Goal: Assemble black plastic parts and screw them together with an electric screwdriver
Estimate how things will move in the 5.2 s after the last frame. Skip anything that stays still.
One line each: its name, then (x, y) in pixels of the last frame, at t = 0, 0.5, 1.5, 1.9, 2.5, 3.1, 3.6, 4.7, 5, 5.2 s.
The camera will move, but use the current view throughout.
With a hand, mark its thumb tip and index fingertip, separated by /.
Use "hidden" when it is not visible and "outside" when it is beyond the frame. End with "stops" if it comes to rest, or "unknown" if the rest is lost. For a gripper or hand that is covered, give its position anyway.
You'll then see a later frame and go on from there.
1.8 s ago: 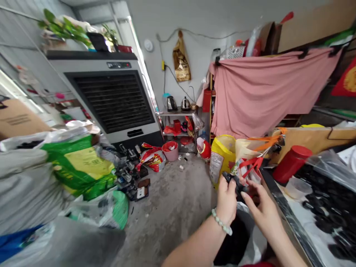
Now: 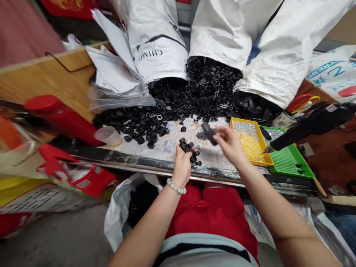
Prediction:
black plastic base with knobbed arms: (190, 152) (181, 152) (187, 155) (185, 149) (192, 150) (217, 157) stops
oblong black plastic cover: (209, 133) (185, 152) (187, 153) (186, 152) (192, 153) (216, 158) stops
black electric screwdriver: (311, 126) (311, 126) (311, 126) (311, 126) (311, 126) (302, 117) (335, 133) (317, 125) (321, 123) (335, 129)
left hand: (192, 152)/(187, 144) (182, 150)/(181, 145) (178, 152)/(179, 150) (182, 150)/(181, 147) (195, 153)/(192, 148) (218, 152)/(215, 152) (221, 155)/(217, 153) stops
right hand: (214, 134)/(214, 128) (189, 157)/(186, 152) (196, 160)/(187, 160) (196, 159)/(196, 154) (201, 163)/(202, 162) (280, 117)/(279, 117) (317, 129)/(316, 129) (304, 124)/(300, 124) (307, 121)/(304, 123) (319, 126)/(318, 125)

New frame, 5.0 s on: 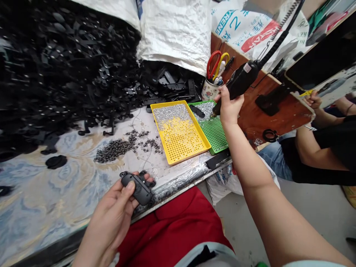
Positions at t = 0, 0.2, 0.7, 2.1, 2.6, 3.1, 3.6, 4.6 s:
black plastic base with knobbed arms: (139, 186) (139, 186) (140, 184) (136, 191) (134, 192) (127, 186) (107, 190) (65, 222)
oblong black plastic cover: (137, 188) (138, 188) (138, 186) (135, 193) (133, 193) (127, 190) (108, 196) (66, 228)
black electric screwdriver: (238, 85) (250, 89) (253, 88) hidden (149, 103) (250, 73) (221, 94) (221, 94)
left hand: (142, 180)/(141, 175) (142, 179)/(143, 175) (146, 178)/(142, 175) (135, 182)/(138, 178) (132, 183)/(136, 178) (122, 182)/(127, 177) (101, 192)/(99, 185) (25, 239)/(52, 222)
right hand: (226, 87)/(225, 90) (237, 89)/(237, 88) (243, 88)/(241, 90) (64, 193)/(83, 133) (117, 128)/(124, 101) (217, 117)/(220, 107) (197, 160)/(195, 152) (92, 226)/(94, 214)

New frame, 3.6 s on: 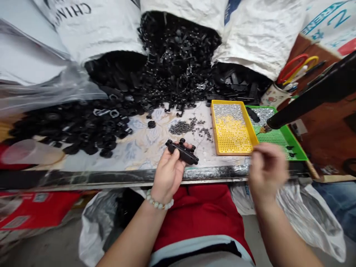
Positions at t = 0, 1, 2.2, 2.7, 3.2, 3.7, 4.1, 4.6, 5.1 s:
black plastic base with knobbed arms: (183, 150) (161, 158) (192, 155) (195, 155) (195, 155) (196, 156) (195, 157) (196, 158) (195, 153)
oblong black plastic cover: (182, 154) (161, 161) (190, 156) (195, 156) (195, 157) (195, 158) (194, 158) (196, 159) (194, 154)
black electric screwdriver: (314, 96) (314, 96) hidden (257, 97) (255, 99) (282, 92) (232, 103) (227, 112) (263, 94)
left hand: (180, 149)/(179, 145) (148, 157)/(156, 155) (193, 154)/(191, 152) (200, 155)/(196, 151) (200, 155)/(196, 150) (199, 156)/(196, 152) (200, 157)/(196, 151) (201, 157)/(198, 151) (203, 158)/(197, 150)
right hand: (256, 153)/(257, 146) (172, 167)/(173, 161) unknown

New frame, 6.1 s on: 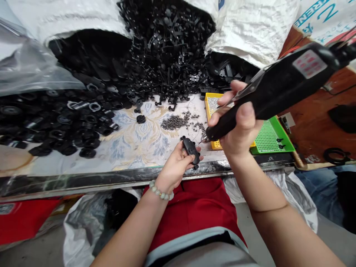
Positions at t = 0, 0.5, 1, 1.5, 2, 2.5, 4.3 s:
black plastic base with knobbed arms: (191, 151) (191, 153) (190, 150) (189, 148) (188, 148) (187, 149) (127, 168)
oblong black plastic cover: (191, 151) (189, 152) (189, 150) (188, 148) (187, 149) (186, 149) (126, 168)
black electric screwdriver: (273, 90) (229, 114) (294, 72) (262, 89) (286, 84) (257, 117) (253, 83)
left hand: (199, 155)/(194, 145) (199, 156)/(193, 144) (198, 155)/(192, 145) (196, 157)/(190, 143) (198, 157)/(190, 143) (196, 158)/(190, 139) (137, 169)/(131, 160)
right hand: (246, 102)/(235, 85) (200, 131)/(196, 115) (269, 82)/(263, 70) (250, 88)/(247, 87) (272, 87)/(265, 78) (225, 135)/(219, 116) (189, 128)/(179, 111)

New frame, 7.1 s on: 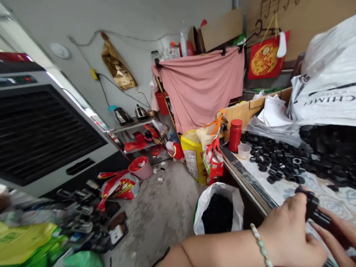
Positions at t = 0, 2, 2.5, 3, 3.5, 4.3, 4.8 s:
black plastic base with knobbed arms: (314, 211) (285, 264) (355, 256) outside outside outside outside
oblong black plastic cover: (318, 215) (285, 264) (352, 252) outside outside outside outside
round black plastic socket nut: (310, 202) (281, 244) (355, 256) outside outside outside outside
left hand: (317, 244)/(306, 191) outside/(293, 251) outside/(353, 246) outside outside outside outside

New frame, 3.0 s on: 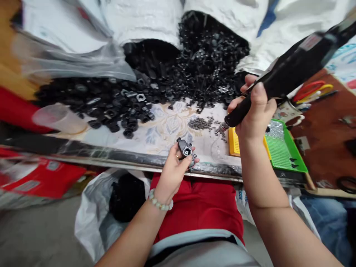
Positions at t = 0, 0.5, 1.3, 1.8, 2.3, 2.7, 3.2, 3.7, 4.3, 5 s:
black plastic base with knobbed arms: (186, 151) (219, 151) stops
oblong black plastic cover: (185, 151) (218, 151) stops
black electric screwdriver: (278, 80) (352, 123) (326, 117) (327, 118) (324, 117) outside (320, 117) (302, 126) (312, 127) (314, 116)
round black plastic socket nut: (187, 151) (218, 151) (219, 151) (219, 151) (219, 152) (219, 151) (218, 149) (218, 150) stops
left hand: (193, 155)/(186, 145) (228, 154)/(217, 145) (229, 154)/(218, 146) (229, 154)/(217, 145) (232, 155)/(216, 145) (229, 154)/(217, 145) (225, 154)/(218, 145) (227, 154)/(218, 144) (222, 149)/(220, 144) (221, 147)/(219, 142)
right hand: (261, 85)/(249, 80) (345, 119)/(325, 117) (317, 115)/(306, 114) (318, 115)/(308, 114) (315, 115)/(304, 116) (347, 115)/(328, 111) (307, 127)/(273, 114) (284, 137)/(259, 121) (287, 141)/(260, 123) (288, 128)/(259, 114)

